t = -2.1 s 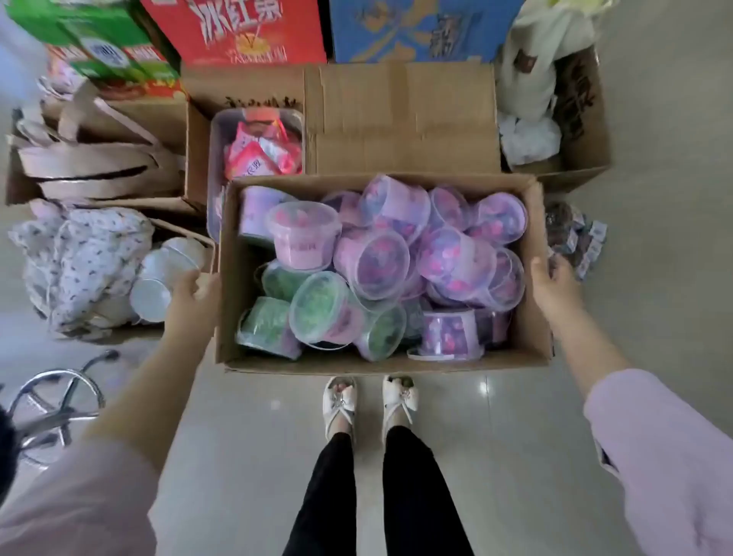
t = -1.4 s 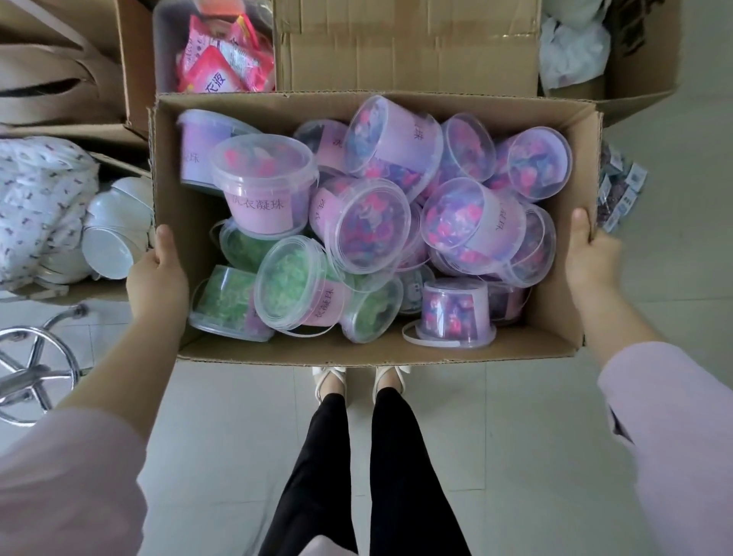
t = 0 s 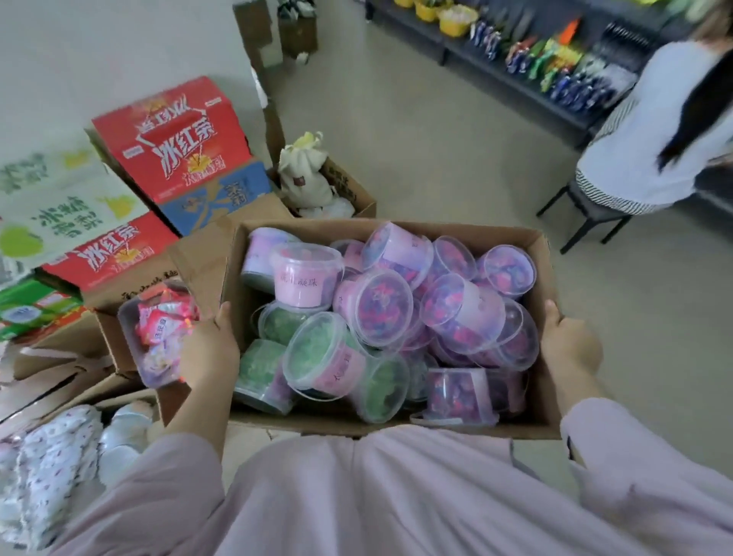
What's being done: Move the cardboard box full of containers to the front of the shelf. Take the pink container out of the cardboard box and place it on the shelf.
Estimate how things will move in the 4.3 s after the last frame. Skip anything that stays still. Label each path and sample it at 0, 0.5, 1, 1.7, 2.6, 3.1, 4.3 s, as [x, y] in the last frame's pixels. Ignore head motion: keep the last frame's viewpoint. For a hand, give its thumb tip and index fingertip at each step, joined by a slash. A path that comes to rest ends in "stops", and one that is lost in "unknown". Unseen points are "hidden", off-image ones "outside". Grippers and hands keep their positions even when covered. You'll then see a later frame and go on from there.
open cardboard box: [387, 328] [591, 337] [732, 325] outside outside outside outside
left hand: [221, 302]/[215, 327] [453, 257]/[427, 280] [621, 204]/[583, 222] outside outside outside outside
right hand: [556, 302]/[556, 335] outside outside outside outside outside outside

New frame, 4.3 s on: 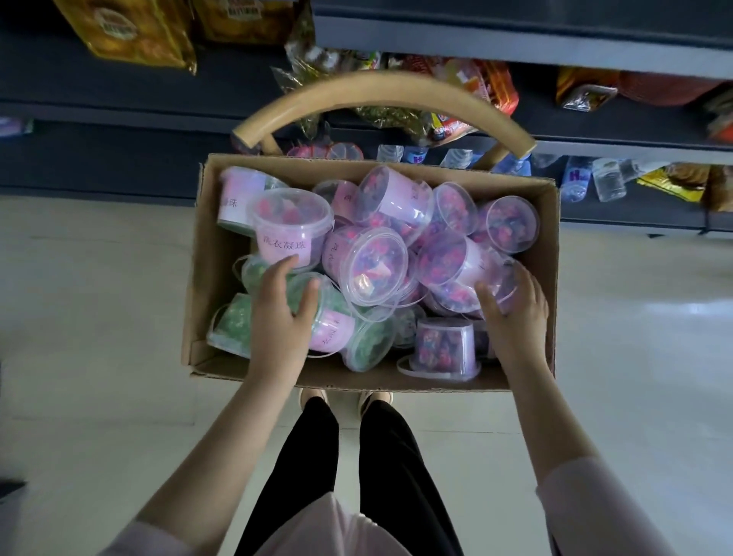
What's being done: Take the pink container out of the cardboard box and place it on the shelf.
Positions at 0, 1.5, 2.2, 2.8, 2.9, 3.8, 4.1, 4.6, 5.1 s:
pink laundry pod tub: [370, 265] [52, 373] hidden hidden hidden hidden hidden hidden hidden
pink laundry pod tub: [460, 272] [334, 301] hidden hidden hidden hidden hidden hidden hidden
left hand: [313, 279]/[294, 258] outside unknown
right hand: [477, 283]/[514, 261] [319, 345]/[416, 205] unknown

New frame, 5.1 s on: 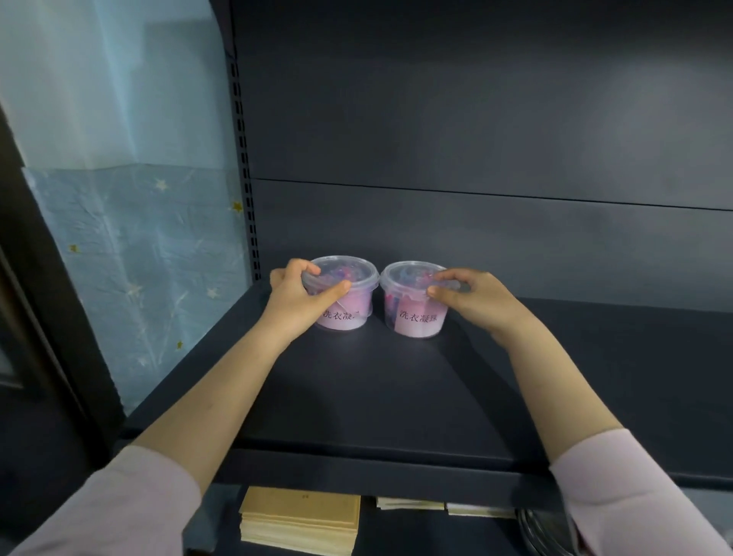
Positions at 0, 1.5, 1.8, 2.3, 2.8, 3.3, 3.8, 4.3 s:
pink laundry pod tub: [341, 293] [334, 278] [319, 275] stops
pink laundry pod tub: [416, 298] [401, 283] stops
left hand: [349, 285]/[323, 274] [322, 272]/[303, 247] [390, 286]/[393, 254] outside outside outside outside outside
right hand: [428, 288]/[428, 279] [413, 273]/[422, 260] [504, 290]/[504, 276] outside unknown

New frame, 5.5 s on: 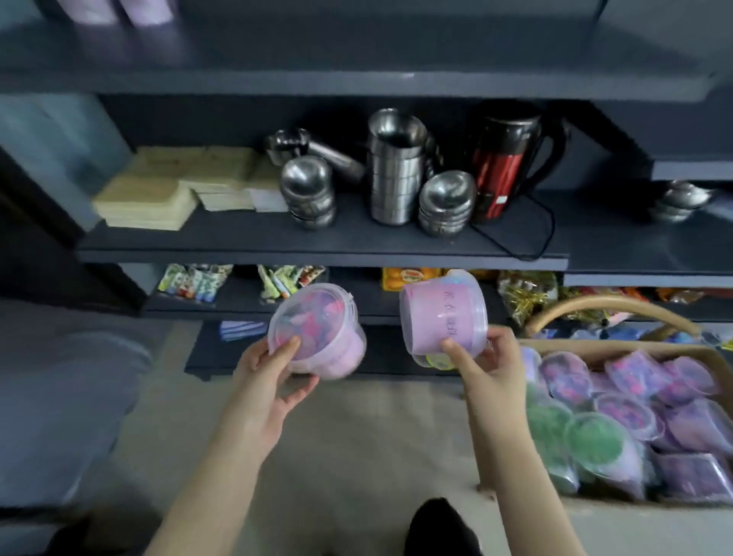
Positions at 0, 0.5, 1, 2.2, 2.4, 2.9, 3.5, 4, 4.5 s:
pink laundry pod tub: [318, 331] [159, 121] [156, 7] outside outside outside stops
pink laundry pod tub: [443, 316] [300, 93] outside outside stops
left hand: [300, 341]/[292, 335] [124, 118]/[126, 125] outside outside outside outside outside outside [347, 73]/[362, 39]
right hand: [447, 343]/[468, 340] [302, 126]/[314, 83] [255, 11]/outside outside outside outside outside outside [504, 96]/[509, 79]

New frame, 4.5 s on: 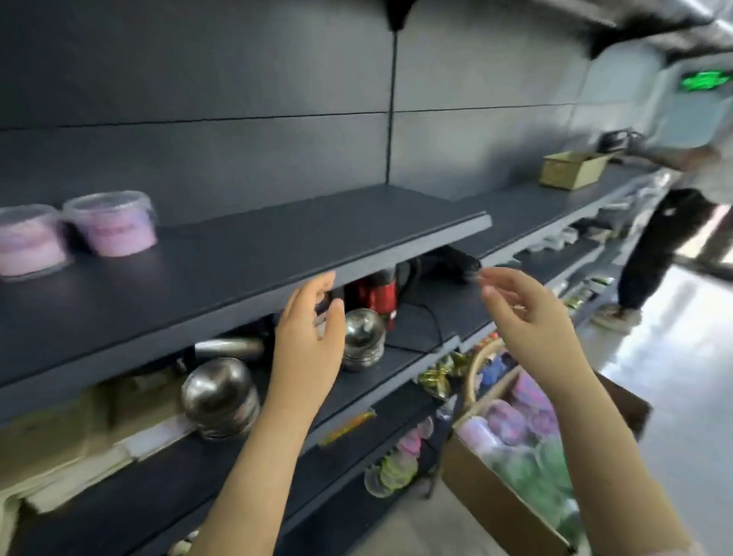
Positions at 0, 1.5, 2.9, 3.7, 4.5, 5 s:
pink laundry pod tub: hidden [518, 404] [528, 407] [493, 513] [105, 498] outside
pink laundry pod tub: hidden [560, 413] [562, 397] [532, 452] [248, 339] [131, 273]
left hand: [337, 301]/[339, 272] [522, 404]/[499, 402] [538, 406]/[504, 402] [503, 534]/[422, 517] [153, 536]/outside [38, 374]/outside
right hand: [484, 287]/[475, 273] [583, 412]/[586, 409] [570, 393]/[574, 399] [536, 426]/[519, 439] [274, 297]/[256, 317] [146, 227]/[139, 267]

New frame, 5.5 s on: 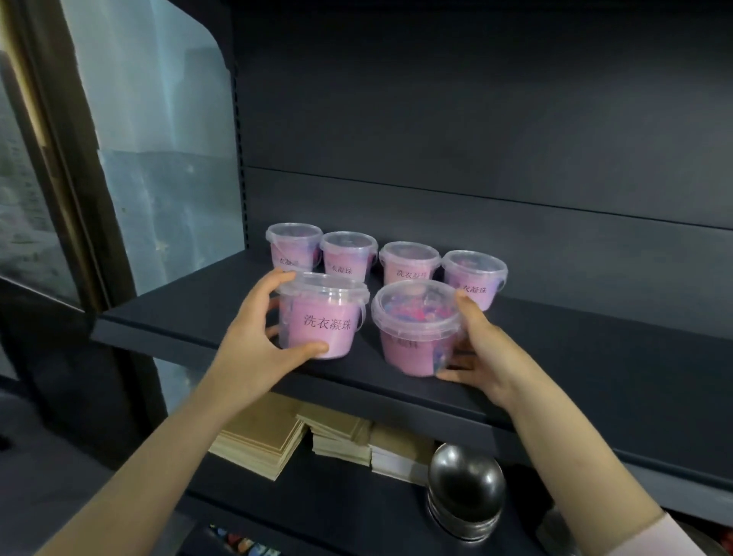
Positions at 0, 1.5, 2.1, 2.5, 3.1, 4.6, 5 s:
pink laundry pod tub: [322, 315] [272, 256] [271, 258] [272, 261] [266, 279] hidden hidden
pink laundry pod tub: [418, 326] [331, 268] [335, 271] [335, 273] [333, 291] hidden hidden
left hand: [326, 347]/[293, 271] [282, 263]/[287, 248] [283, 265]/[290, 250] [283, 263]/[289, 251] [451, 316]/[464, 310] outside outside
right hand: [452, 290]/[431, 315] [355, 271]/[390, 256] [368, 279]/[397, 260] [367, 280]/[395, 262] [717, 434]/[719, 403] unknown

